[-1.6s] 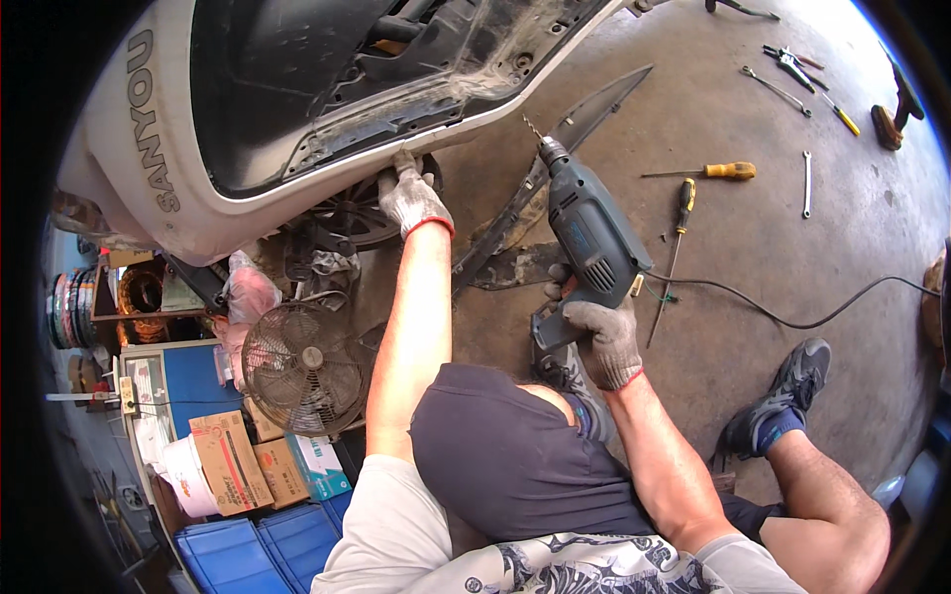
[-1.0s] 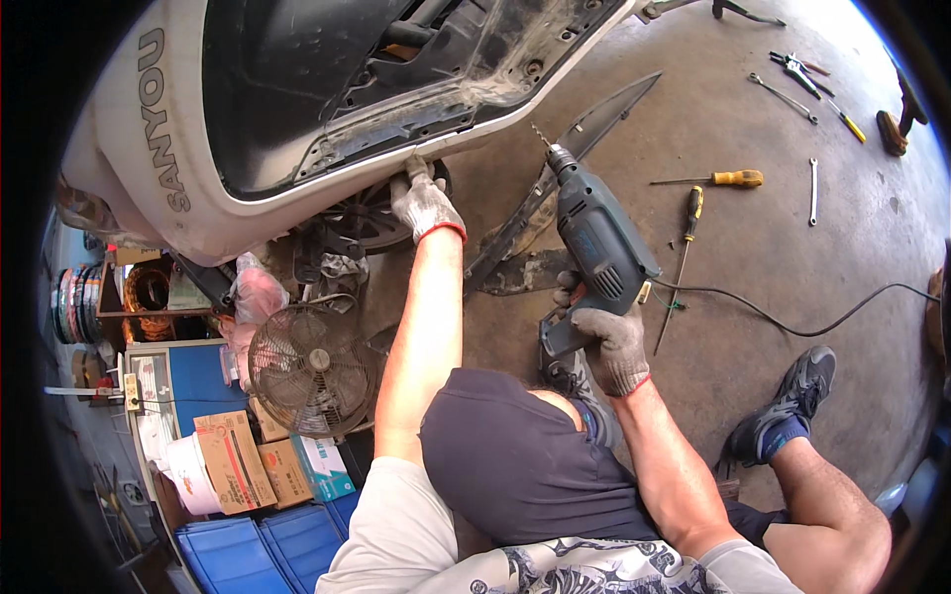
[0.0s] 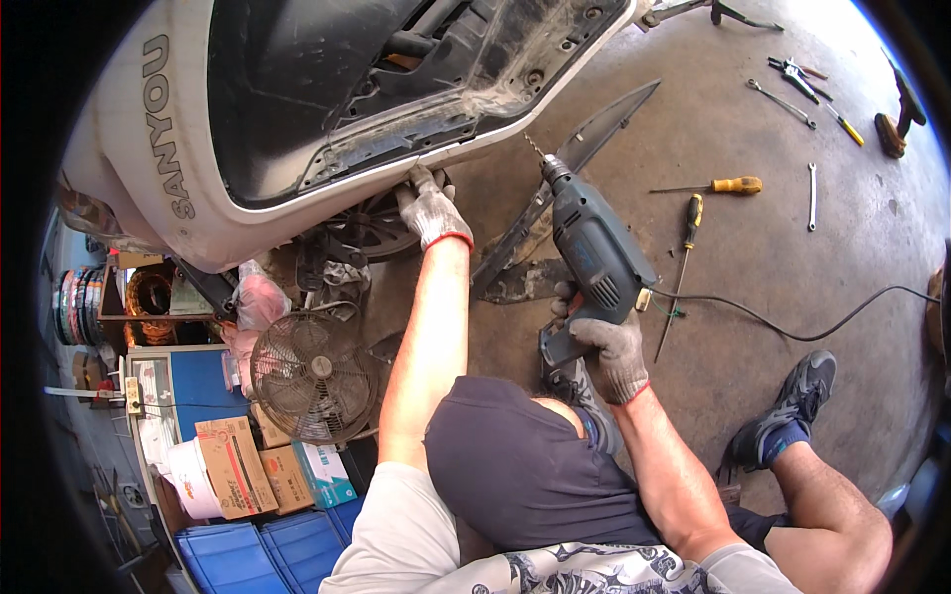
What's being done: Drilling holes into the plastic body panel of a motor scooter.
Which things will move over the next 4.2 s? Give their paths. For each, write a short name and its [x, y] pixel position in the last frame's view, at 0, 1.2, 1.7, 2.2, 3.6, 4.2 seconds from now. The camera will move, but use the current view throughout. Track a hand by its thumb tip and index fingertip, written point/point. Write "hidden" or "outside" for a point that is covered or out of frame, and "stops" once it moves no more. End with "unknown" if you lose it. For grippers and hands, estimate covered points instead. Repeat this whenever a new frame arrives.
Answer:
grey corded electric drill: [596, 251] [572, 242] stops
right hand: [581, 331]/[576, 277] [564, 328]/[556, 276] [561, 328]/[550, 275] [566, 325]/[554, 278] stops

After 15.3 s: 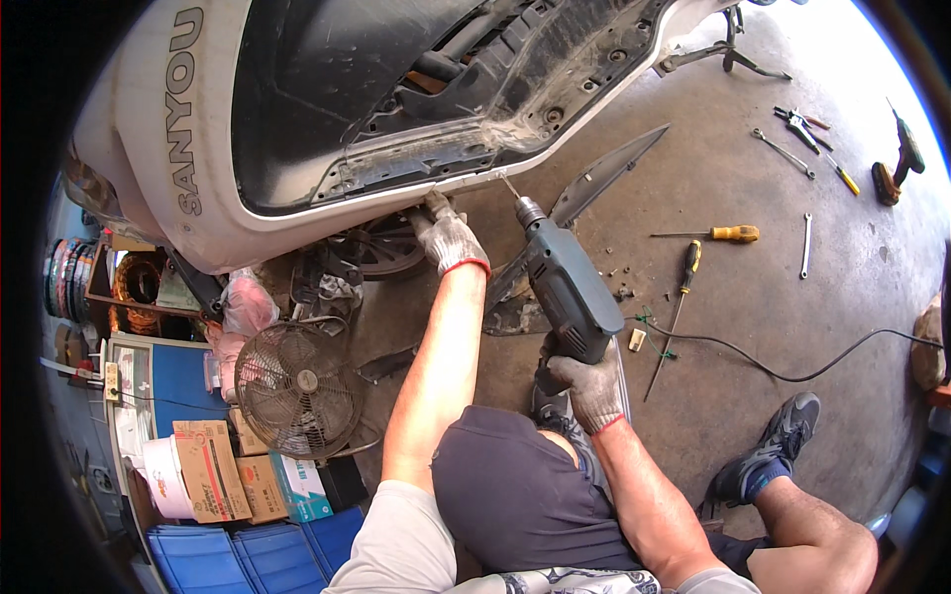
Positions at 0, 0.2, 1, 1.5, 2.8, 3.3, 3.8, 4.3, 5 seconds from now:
grey corded electric drill: [571, 290] [570, 289] [571, 288] [568, 285] [597, 322] [612, 337] [628, 341] [613, 296] [658, 275]
left hand: [424, 189]/[416, 199] [425, 189]/[415, 199] [426, 189]/[414, 201] [427, 192]/[418, 201] [442, 189]/[428, 185] [448, 179]/[444, 173] [440, 185]/[442, 177] [426, 204]/[432, 195] [413, 231]/[423, 222]
right hand: [554, 364]/[562, 332] [555, 364]/[561, 334] [557, 361]/[562, 334] [550, 362]/[557, 321] [586, 401]/[585, 362] [598, 420]/[600, 365] [614, 427]/[615, 367] [599, 376]/[592, 328] [652, 338]/[644, 299]

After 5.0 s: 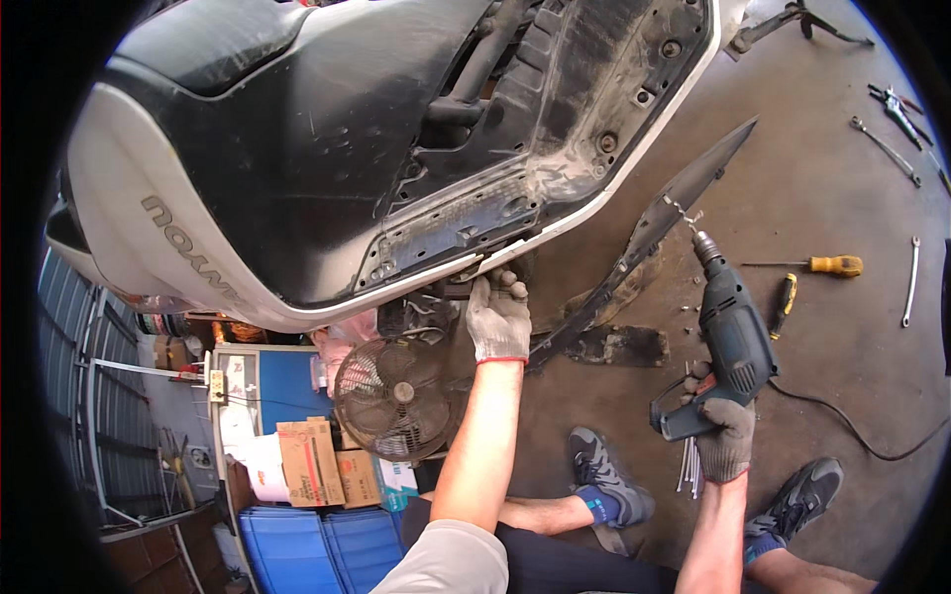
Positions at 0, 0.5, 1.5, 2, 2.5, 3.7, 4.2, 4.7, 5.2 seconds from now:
grey corded electric drill: [734, 331] [752, 321] [689, 425] [676, 426] [681, 423] [667, 423] [671, 418] stops
left hand: [477, 277]/[486, 267] [482, 285]/[493, 279] [513, 269]/[525, 273] [511, 246]/[508, 244] [516, 228]/[522, 219] [465, 236]/[481, 212] [477, 225]/[489, 213] [472, 229]/[483, 207] [481, 209]/[483, 195]
right hand: [713, 410]/[717, 357] [729, 395]/[731, 342] [662, 492]/[682, 428] [655, 493]/[680, 431] [662, 490]/[691, 432] [656, 493]/[680, 438] [658, 485]/[679, 437] stops

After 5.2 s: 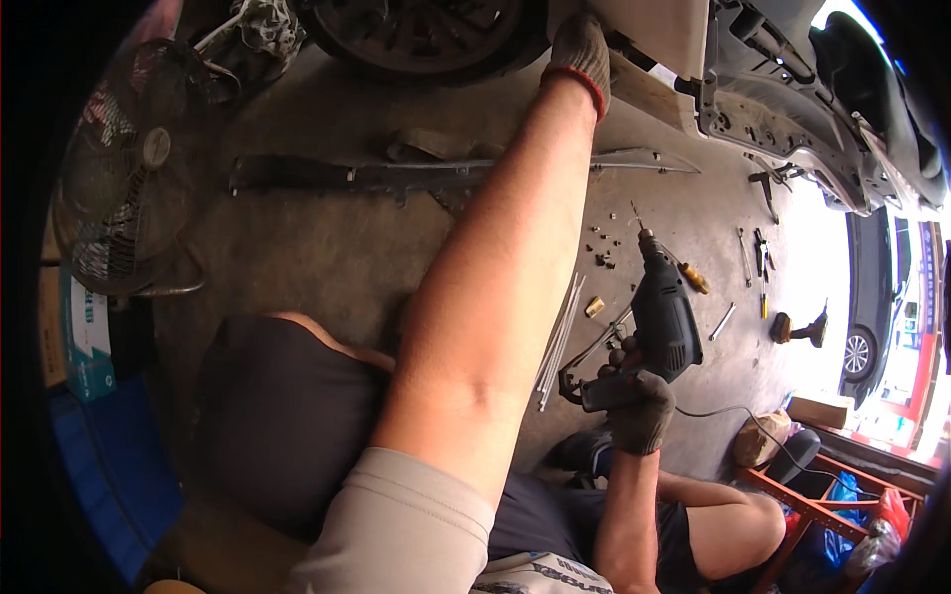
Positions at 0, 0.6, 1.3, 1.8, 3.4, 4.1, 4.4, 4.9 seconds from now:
left hand: [584, 12]/[602, 11] [578, 11]/[598, 21] outside outside outside [574, 59]/[562, 42] [607, 45]/[589, 32] [609, 43]/[594, 33]

